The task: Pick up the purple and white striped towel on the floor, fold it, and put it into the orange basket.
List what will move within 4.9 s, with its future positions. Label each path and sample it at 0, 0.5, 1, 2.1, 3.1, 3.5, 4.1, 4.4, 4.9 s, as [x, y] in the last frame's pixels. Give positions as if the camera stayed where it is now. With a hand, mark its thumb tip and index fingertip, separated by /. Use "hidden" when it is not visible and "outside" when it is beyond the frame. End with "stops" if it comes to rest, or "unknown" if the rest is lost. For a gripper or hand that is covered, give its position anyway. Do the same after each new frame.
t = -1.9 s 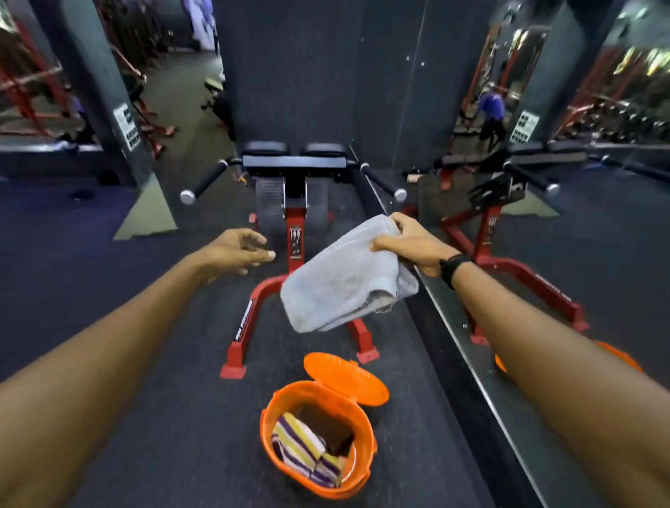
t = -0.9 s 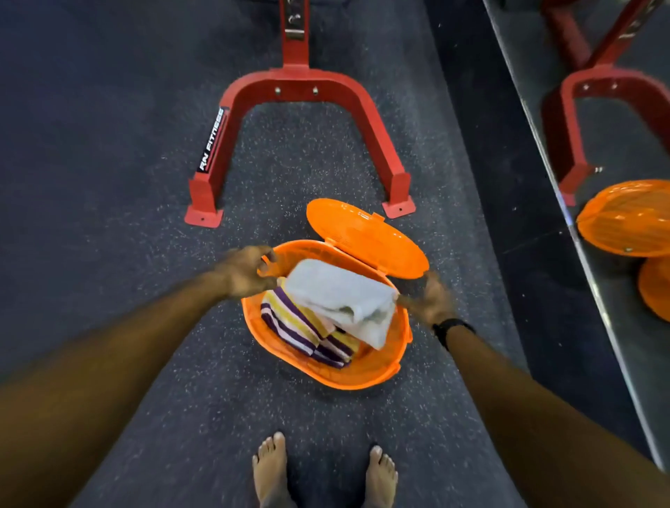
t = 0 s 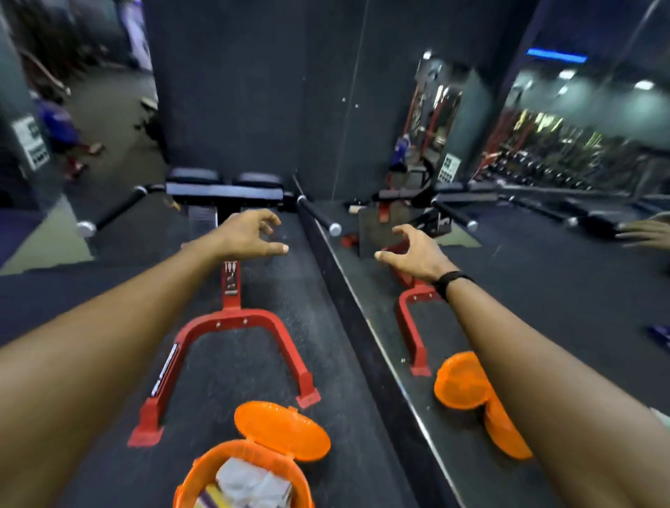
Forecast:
left hand: [287, 251]/[280, 228] [387, 188]/[390, 149] outside unknown
right hand: [374, 255]/[393, 232] [528, 223]/[572, 194] unknown

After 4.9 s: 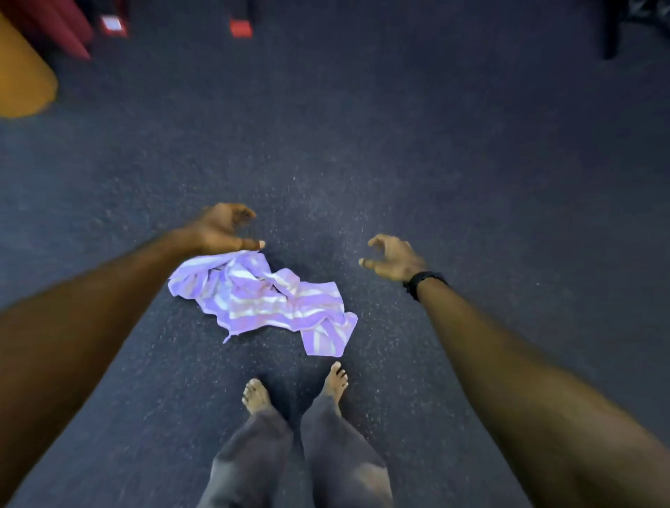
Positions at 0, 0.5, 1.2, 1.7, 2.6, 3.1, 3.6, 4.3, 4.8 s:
purple and white striped towel: [264, 299] [258, 287] [261, 280] [238, 159] outside hidden hidden hidden hidden
left hand: [261, 252]/[254, 227] [286, 301]/[285, 289] [274, 311]/[260, 309] [180, 67]/[166, 35] unknown
right hand: [357, 263]/[368, 251] [341, 314]/[344, 312] [338, 276]/[341, 278] outside unknown

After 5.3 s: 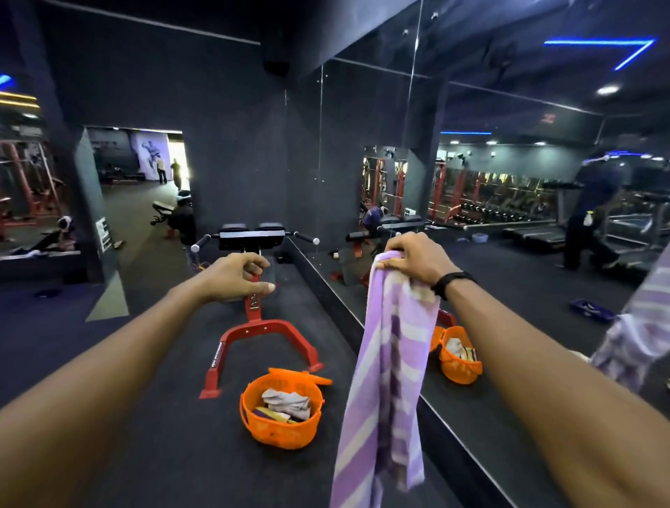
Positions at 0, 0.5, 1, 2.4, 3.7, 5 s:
purple and white striped towel: [385, 382] [330, 296] [297, 268] [286, 245] [290, 244] [281, 245]
left hand: [274, 291]/[270, 271] [334, 244]/[326, 239] [287, 209]/[288, 216] [295, 212]/[284, 209] [289, 199]/[292, 203] [232, 196]/[235, 201]
right hand: [376, 265]/[389, 265] [328, 238]/[318, 217] [293, 225]/[300, 232] [297, 209]/[300, 211] [293, 203]/[290, 205] [318, 190]/[326, 194]

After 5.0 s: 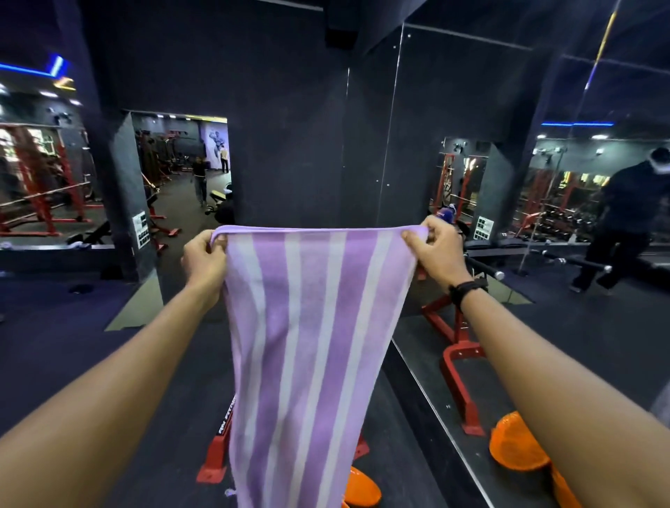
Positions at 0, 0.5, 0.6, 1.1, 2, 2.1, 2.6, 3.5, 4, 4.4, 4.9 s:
purple and white striped towel: [309, 361] [322, 372] [328, 388] [328, 372] [333, 376] [330, 398] [327, 395] [318, 356] [322, 367] [325, 358] [345, 373]
left hand: [218, 236]/[224, 247] [239, 265]/[239, 277] [255, 274]/[255, 284] [275, 299]/[268, 302] [283, 331]/[281, 316] [277, 331]/[279, 322] [270, 331]/[274, 318] [270, 264]/[267, 258] [251, 254]/[246, 253] [270, 231]/[282, 241] [278, 258]/[274, 237]
right hand: [404, 234]/[424, 245] [405, 264]/[420, 254] [407, 279]/[416, 267] [414, 293]/[406, 299] [413, 333]/[397, 325] [411, 333]/[397, 327] [411, 333]/[394, 324] [401, 267]/[397, 264] [407, 256]/[401, 254] [420, 233]/[401, 243] [416, 251]/[418, 235]

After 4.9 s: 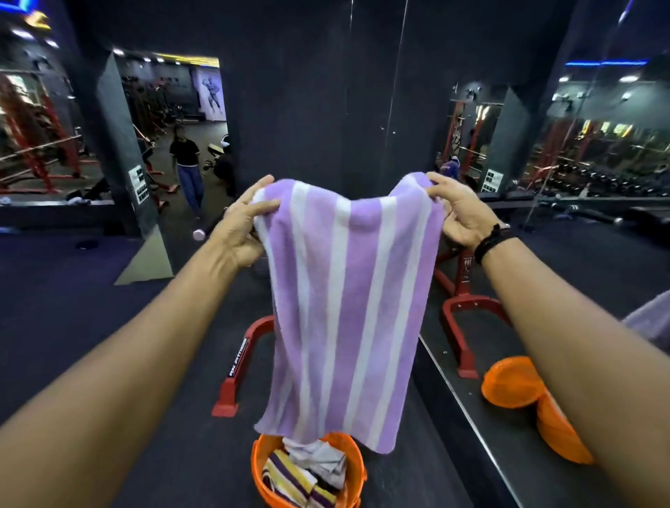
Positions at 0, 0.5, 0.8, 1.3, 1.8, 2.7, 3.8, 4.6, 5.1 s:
purple and white striped towel: [345, 314] [320, 307] [317, 311] [328, 326] [331, 272] [312, 320] [321, 323] [331, 329] [331, 295]
left hand: [275, 198]/[270, 175] [245, 177]/[240, 175] [253, 212]/[243, 192] [265, 250]/[247, 240] [276, 241]/[276, 233] [258, 267]/[258, 265] [242, 277]/[235, 278] [328, 230]/[328, 258] [307, 233]/[310, 230]
right hand: [422, 191]/[425, 175] [417, 199]/[413, 183] [412, 210]/[413, 192] [418, 218]/[421, 220] [410, 244]/[399, 231] [393, 267]/[383, 262] [406, 271]/[406, 265] [310, 269]/[311, 257] [340, 282]/[346, 230]

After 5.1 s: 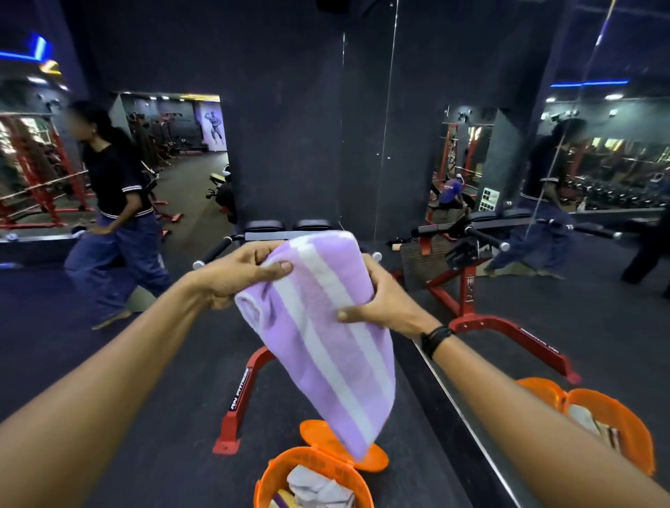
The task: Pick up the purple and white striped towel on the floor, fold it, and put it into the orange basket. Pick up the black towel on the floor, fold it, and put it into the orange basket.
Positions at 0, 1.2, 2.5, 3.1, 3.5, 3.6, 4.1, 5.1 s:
purple and white striped towel: [327, 330] [309, 348] [314, 462] outside outside outside [315, 460] hidden
left hand: [299, 270]/[304, 264] [216, 315]/[216, 313] [271, 463]/[271, 460] outside/[304, 491] outside/[311, 495] outside/[310, 488] unknown
right hand: [335, 317]/[340, 263] [350, 304]/[354, 302] [343, 460]/[346, 451] outside/[329, 497] outside/[330, 507] outside/[330, 505] [345, 437]/[356, 411] [455, 294]/[489, 276]

